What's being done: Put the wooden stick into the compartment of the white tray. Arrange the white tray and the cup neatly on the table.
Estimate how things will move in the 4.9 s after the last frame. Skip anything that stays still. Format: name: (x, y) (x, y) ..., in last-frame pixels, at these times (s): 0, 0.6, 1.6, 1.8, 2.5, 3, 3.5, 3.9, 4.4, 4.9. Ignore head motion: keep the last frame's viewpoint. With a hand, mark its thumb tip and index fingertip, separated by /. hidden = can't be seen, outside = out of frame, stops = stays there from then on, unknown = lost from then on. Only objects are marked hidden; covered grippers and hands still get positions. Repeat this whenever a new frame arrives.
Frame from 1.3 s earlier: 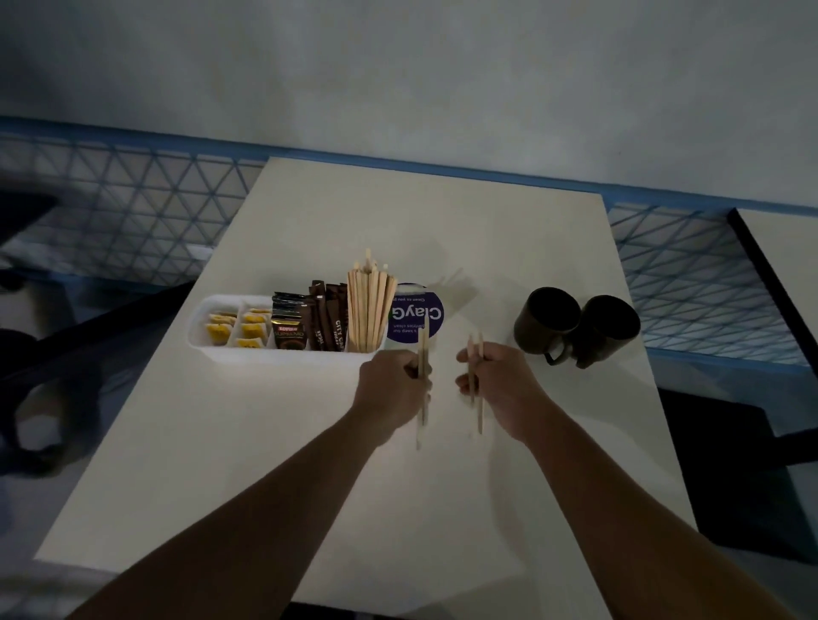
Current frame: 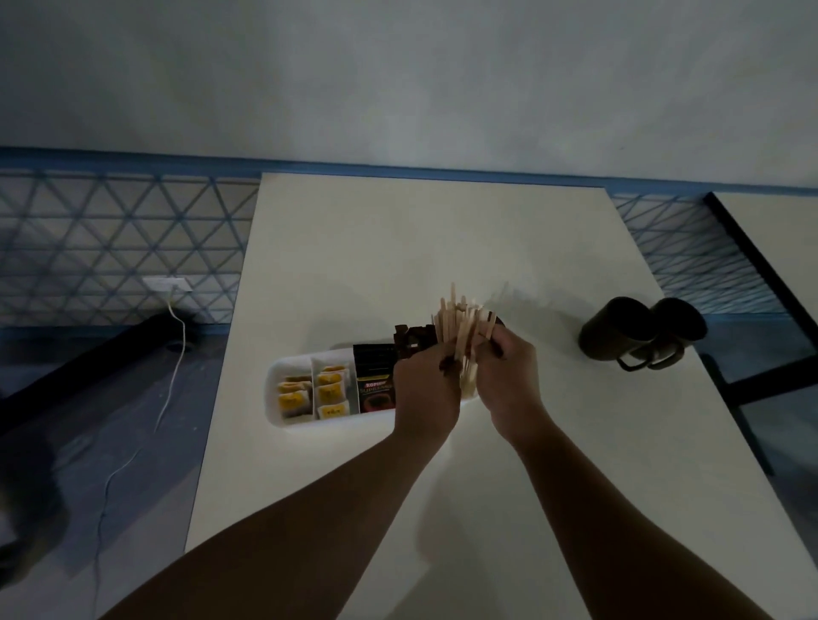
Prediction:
white compartment tray: (364, 390) (364, 390) (364, 390) (364, 390) (364, 390) (379, 386) (377, 382) (374, 326) (367, 226) (359, 195)
left hand: (452, 357)/(465, 364) (458, 326)/(444, 315) (470, 306)/(468, 296) (469, 320)/(466, 293) (379, 311)/(368, 295) (342, 423)/(258, 354) (334, 421)/(290, 384) (335, 359)/(290, 325) (334, 241)/(298, 220) (330, 203)/(300, 186)
right hand: (481, 343)/(465, 347) (478, 332)/(488, 322) (451, 348)/(454, 298) (448, 361)/(454, 304) (452, 376)/(465, 331) (431, 422)/(452, 347) (429, 411)/(453, 350) (424, 346)/(445, 292) (406, 240)/(430, 204) (391, 209)/(415, 177)

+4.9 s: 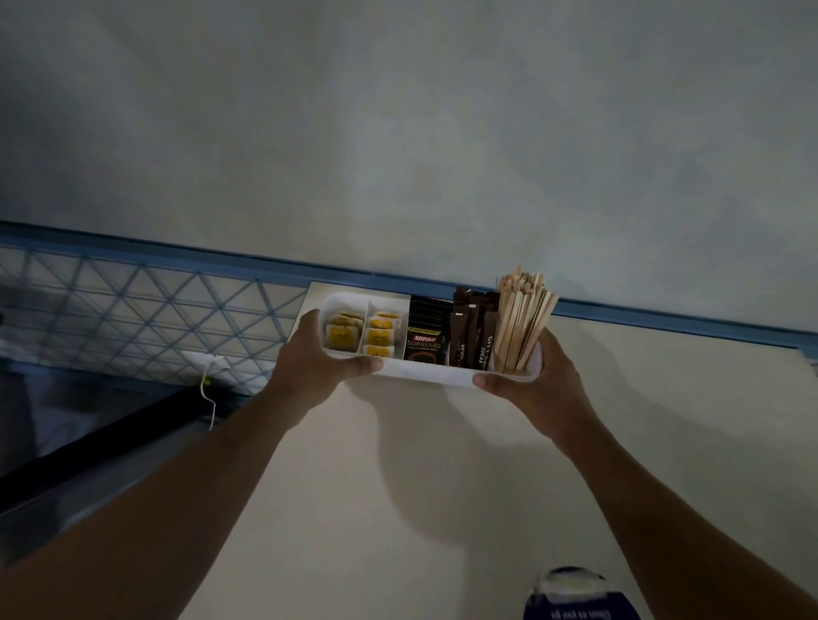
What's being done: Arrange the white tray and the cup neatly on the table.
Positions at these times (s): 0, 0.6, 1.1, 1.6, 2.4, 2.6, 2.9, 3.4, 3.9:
black mug: outside outside outside outside outside outside outside (680, 571) (602, 417)
black mug: outside outside outside outside outside outside outside (813, 607) (700, 438)
left hand: (383, 366)/(349, 325) (382, 363)/(321, 315) (471, 495)/(451, 464) outside outside outside outside outside (619, 457)/(640, 482)
right hand: (473, 382)/(513, 328) (485, 369)/(539, 321) (626, 490)/(630, 455) outside outside outside outside outside (723, 482)/(693, 494)

